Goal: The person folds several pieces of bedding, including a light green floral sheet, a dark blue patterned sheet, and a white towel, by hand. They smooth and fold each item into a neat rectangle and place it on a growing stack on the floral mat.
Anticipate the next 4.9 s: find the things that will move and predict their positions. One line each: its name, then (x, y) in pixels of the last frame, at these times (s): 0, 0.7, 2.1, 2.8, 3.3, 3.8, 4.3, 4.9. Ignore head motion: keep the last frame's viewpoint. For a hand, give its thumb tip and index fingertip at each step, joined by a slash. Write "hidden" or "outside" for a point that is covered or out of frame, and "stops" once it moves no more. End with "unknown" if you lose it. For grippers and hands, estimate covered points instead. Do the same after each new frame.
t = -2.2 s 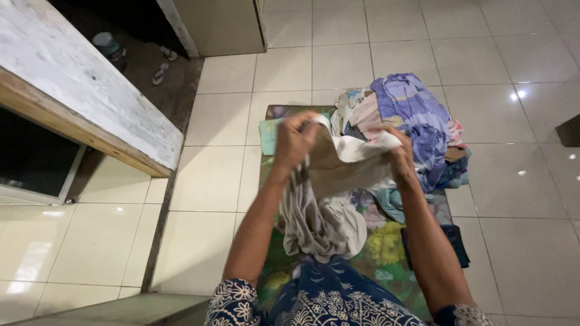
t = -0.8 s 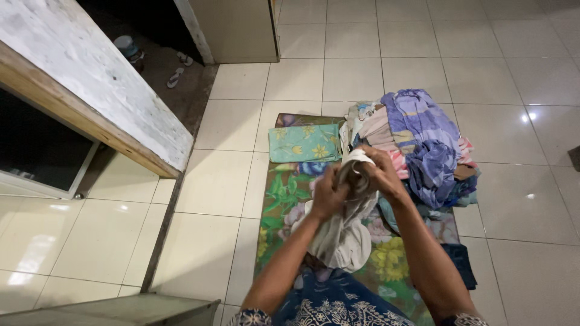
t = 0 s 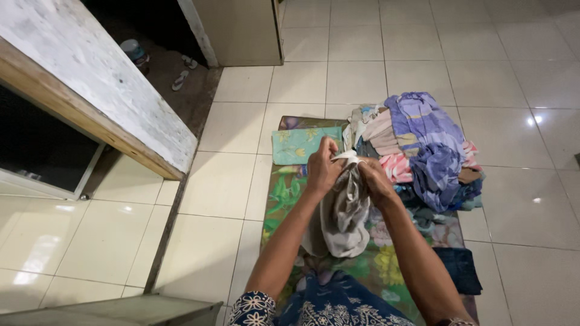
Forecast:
white fringed towel: (343, 206) (356, 190) (360, 196) (340, 201) (370, 187) (332, 203) (367, 188) (333, 198)
left hand: (346, 153)/(335, 150) (336, 179)/(335, 179) (317, 213)/(312, 203) (343, 180)/(338, 163) (295, 205)/(299, 194) (344, 159)/(343, 152) (291, 203)/(293, 195) (265, 117)/(257, 96)
right hand: (355, 165)/(342, 168) (416, 136)/(403, 135) (411, 136)/(408, 145) (360, 160)/(355, 166) (464, 127)/(458, 139) (341, 174)/(340, 170) (446, 130)/(439, 128) (376, 152)/(353, 154)

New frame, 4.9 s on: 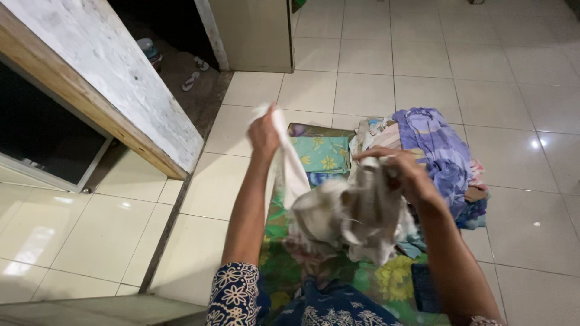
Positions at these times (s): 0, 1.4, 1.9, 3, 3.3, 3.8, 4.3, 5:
white fringed towel: (343, 208) (341, 215) (344, 226) (339, 205) (349, 213) (343, 222) (343, 218) (361, 196)
left hand: (278, 126)/(272, 106) (343, 183)/(347, 181) (354, 197)/(354, 188) (328, 174)/(334, 176) (327, 172)/(334, 173) (330, 170)/(346, 162) (353, 179)/(346, 150) (311, 182)/(318, 173)
right hand: (391, 165)/(366, 166) (376, 179)/(373, 168) (362, 172)/(363, 171) (386, 174)/(384, 174) (396, 181)/(391, 179) (366, 196)/(361, 192) (358, 177)/(352, 171) (412, 141)/(407, 130)

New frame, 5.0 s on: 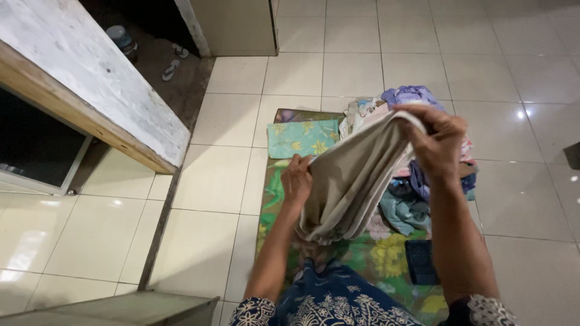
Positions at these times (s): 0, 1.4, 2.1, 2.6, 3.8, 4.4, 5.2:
white fringed towel: (353, 179) (360, 171) (368, 167) (357, 175) (366, 174) (367, 180) (381, 162)
left hand: (302, 167)/(308, 157) (328, 182)/(329, 173) (313, 180)/(318, 178) (330, 157)/(326, 162) (355, 219)/(351, 206) (393, 212)/(394, 207) (399, 208)/(401, 214)
right hand: (405, 120)/(400, 109) (375, 111)/(374, 102) (430, 92)/(430, 85) (418, 111)/(417, 112) (424, 98)/(417, 114) (404, 111)/(394, 110) (444, 63)/(434, 64)

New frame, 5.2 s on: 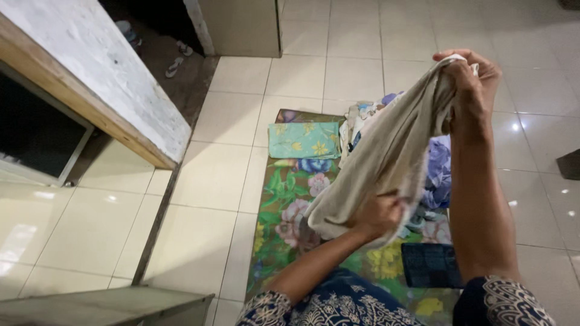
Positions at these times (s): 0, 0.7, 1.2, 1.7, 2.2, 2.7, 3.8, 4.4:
white fringed towel: (385, 158) (403, 152) (366, 172) (336, 201) (340, 206) (379, 175) (331, 162) (329, 176)
left hand: (401, 205)/(402, 211) (370, 168)/(371, 163) (309, 138)/(306, 144) (353, 146)/(347, 149) (349, 175)/(343, 162) (317, 212)/(314, 190) (190, 101)/(193, 106) (335, 77)/(337, 68)
right hand: (453, 61)/(443, 62) (484, 78)/(470, 76) (454, 114)/(444, 115) (347, 177)/(347, 149) (360, 169)/(354, 159) (452, 112)/(449, 118) (441, 122)/(439, 119) (365, 100)/(348, 119)

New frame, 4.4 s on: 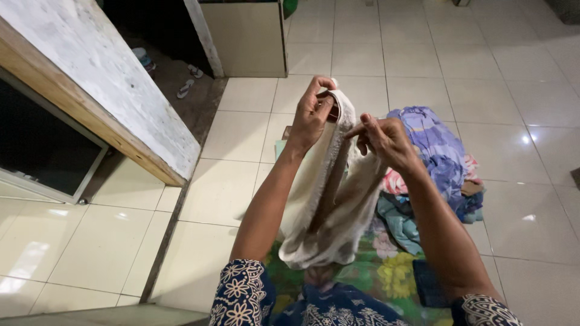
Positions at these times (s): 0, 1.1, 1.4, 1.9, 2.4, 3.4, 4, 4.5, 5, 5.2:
white fringed towel: (331, 190) (349, 187) (352, 185) (336, 192) (303, 191) (334, 135) (327, 141) (325, 158) (322, 128) (326, 119)
left hand: (333, 97)/(335, 89) (332, 221)/(326, 203) (322, 233)/(321, 223) (247, 163)/(258, 156) (211, 124)/(212, 133) (214, 84)/(219, 77) (207, 102)/(212, 91) (211, 111)/(217, 98) (232, 84)/(238, 75) (229, 88)/(237, 77)
right hand: (361, 118)/(347, 136) (382, 99)/(381, 116) (411, 88)/(408, 110) (451, 117)/(449, 142) (363, 202)/(374, 184) (439, 103)/(441, 91) (471, 104)/(458, 97) (443, 108)/(435, 103) (439, 71)/(428, 65) (462, 79)/(449, 68)

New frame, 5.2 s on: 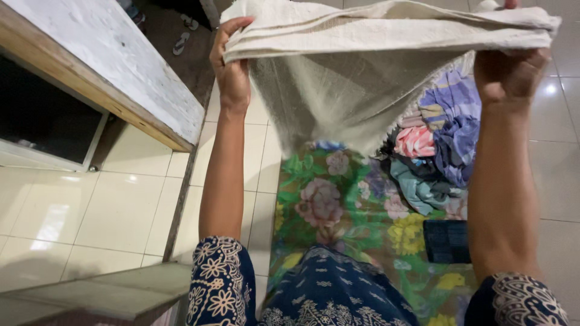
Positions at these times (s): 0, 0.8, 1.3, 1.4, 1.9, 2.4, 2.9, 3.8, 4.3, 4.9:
white fringed towel: (353, 77) (342, 196) (332, 193) (330, 195) (328, 198) (327, 204) (328, 209) (330, 219) (333, 205) (331, 206)
left hand: (241, 38)/(250, 23) (276, 239)/(278, 232) (283, 212)/(280, 207) (286, 200)/(281, 195) (306, 182)/(299, 174) (314, 236)/(313, 224) (298, 243)/(301, 237) (293, 222)/(292, 219) (304, 191)/(300, 186) (297, 213)/(291, 205)
right hand: (540, 23)/(523, 8) (428, 239)/(426, 238) (394, 209)/(399, 204) (383, 195)/(391, 197) (356, 177)/(361, 168) (344, 224)/(347, 213) (362, 239)/(358, 234) (376, 223)/(377, 220) (353, 189)/(356, 182) (349, 211)/(353, 203)

